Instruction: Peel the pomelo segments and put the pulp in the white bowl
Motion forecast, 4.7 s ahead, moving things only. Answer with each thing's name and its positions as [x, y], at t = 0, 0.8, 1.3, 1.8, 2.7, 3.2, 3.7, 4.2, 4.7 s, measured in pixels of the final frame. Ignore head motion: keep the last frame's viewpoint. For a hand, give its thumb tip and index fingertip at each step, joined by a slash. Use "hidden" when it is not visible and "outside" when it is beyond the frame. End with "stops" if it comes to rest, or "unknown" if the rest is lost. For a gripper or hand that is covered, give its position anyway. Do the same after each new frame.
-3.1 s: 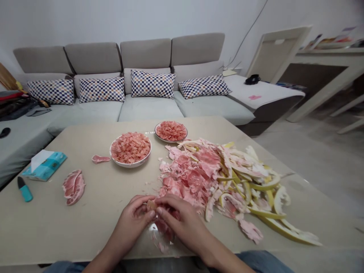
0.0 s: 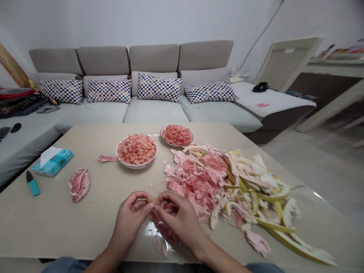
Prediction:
small chunk of pink pomelo pulp: [154, 202] [149, 203] [151, 204] [152, 204] [153, 204] [152, 205] [139, 153] [131, 152] [135, 181]
left hand: [155, 204]/[150, 200] [149, 199]/[148, 198] [150, 201]/[150, 195] [154, 202]/[152, 202] [156, 205]/[153, 203] [154, 205]/[152, 201] [139, 155]/[139, 153] [134, 150]/[134, 151] [131, 175]/[139, 172]
right hand: [155, 206]/[155, 205] [162, 194]/[159, 195] [161, 193]/[158, 199] [154, 204]/[152, 206] [155, 201]/[154, 206] [154, 202]/[153, 202] [144, 157]/[142, 154] [149, 155]/[144, 152] [151, 175]/[144, 170]

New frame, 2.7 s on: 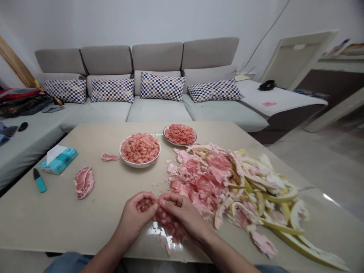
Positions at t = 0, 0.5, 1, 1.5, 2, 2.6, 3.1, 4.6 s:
small chunk of pink pomelo pulp: [156, 202] [156, 203] [143, 152] [134, 151] [138, 180] [165, 213] [163, 205] [155, 214]
left hand: [160, 204]/[157, 202] [158, 203]/[156, 200] [143, 154]/[143, 152] [137, 149]/[137, 149] [135, 173]/[143, 170] [164, 207]/[168, 197] [163, 208]/[165, 206] [164, 215]/[167, 216]
right hand: [159, 200]/[158, 205] [158, 200]/[157, 200] [147, 156]/[145, 153] [152, 154]/[148, 151] [155, 173]/[148, 169] [169, 204]/[166, 205] [169, 199]/[166, 198] [166, 172]/[166, 169]

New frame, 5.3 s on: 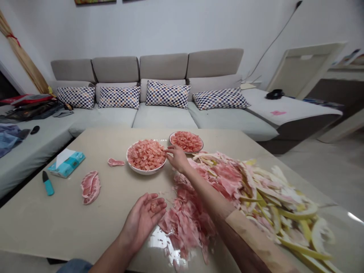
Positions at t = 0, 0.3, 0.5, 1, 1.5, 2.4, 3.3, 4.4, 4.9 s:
small chunk of pink pomelo pulp: [154, 206] [151, 202] [149, 203] [165, 203] [166, 210] [149, 152] hidden hidden hidden
left hand: [150, 194]/[156, 195] [144, 190]/[153, 190] [144, 190]/[153, 189] [160, 213]/[161, 205] [168, 216]/[166, 208] [145, 158]/[147, 153] [134, 170]/[131, 193] [154, 204]/[157, 201] [145, 200]/[150, 196]
right hand: [165, 150]/[164, 146] [162, 174]/[158, 171] [154, 205]/[149, 201] [168, 204]/[168, 203] [167, 215]/[165, 208] [156, 152]/[153, 151] [157, 200]/[150, 189] [146, 151]/[147, 150] [171, 216]/[174, 229]

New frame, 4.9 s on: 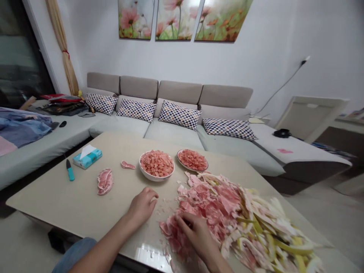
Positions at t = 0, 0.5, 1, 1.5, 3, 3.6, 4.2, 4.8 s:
small pink pomelo segment with membrane: [127, 165] [137, 181] [152, 206] [163, 212] [159, 219] [161, 221] [163, 222] [167, 227]
right hand: [177, 214]/[178, 227] [177, 220]/[177, 231] [180, 217]/[176, 203] [187, 219]/[181, 226] [172, 241]/[175, 253] [185, 218]/[181, 228] [178, 228]/[182, 234] [181, 233]/[185, 234]

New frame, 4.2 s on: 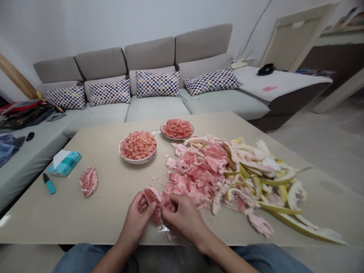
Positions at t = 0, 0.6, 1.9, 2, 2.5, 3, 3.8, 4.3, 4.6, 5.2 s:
small pink pomelo segment with membrane: [154, 203] [156, 207] [154, 208] stops
left hand: [157, 201]/[155, 197] [157, 204]/[163, 200] [157, 204]/[160, 198] [157, 203]/[160, 198] [156, 201]/[158, 199] [159, 204]/[159, 206] [160, 205]/[163, 200] [161, 208]/[163, 204] [160, 209]/[163, 206] [161, 207]/[160, 209]
right hand: [162, 208]/[166, 214] [165, 212]/[168, 213] [170, 192]/[165, 200] [171, 192]/[168, 201] [163, 204]/[158, 205] [166, 206]/[167, 215] [167, 204]/[158, 194] [170, 201]/[167, 203] [176, 192]/[171, 193] [164, 205]/[158, 205]

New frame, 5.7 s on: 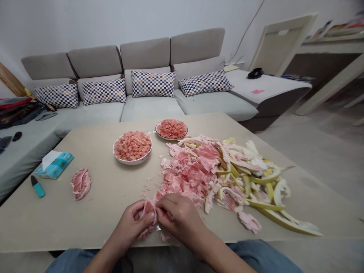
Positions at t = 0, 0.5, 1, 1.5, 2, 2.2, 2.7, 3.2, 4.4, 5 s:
small pink pomelo segment with membrane: [149, 213] [148, 212] [150, 215] [152, 220] [146, 207] [142, 205] [145, 205] [150, 208] [143, 208] [142, 201]
left hand: [157, 213]/[155, 218] [154, 215]/[154, 218] [158, 220]/[159, 219] [158, 227]/[159, 231] [145, 211]/[149, 209] [144, 208]/[148, 205] [144, 203]/[148, 207] [150, 208]/[156, 202] [150, 210]/[142, 189] [149, 204]/[147, 193]
right hand: [160, 206]/[158, 212] [171, 197]/[160, 197] [160, 210]/[157, 215] [161, 222]/[159, 223] [162, 204]/[164, 205] [161, 203]/[164, 206] [155, 203]/[153, 198] [160, 209]/[158, 214] [160, 201]/[159, 208] [157, 210]/[157, 222]

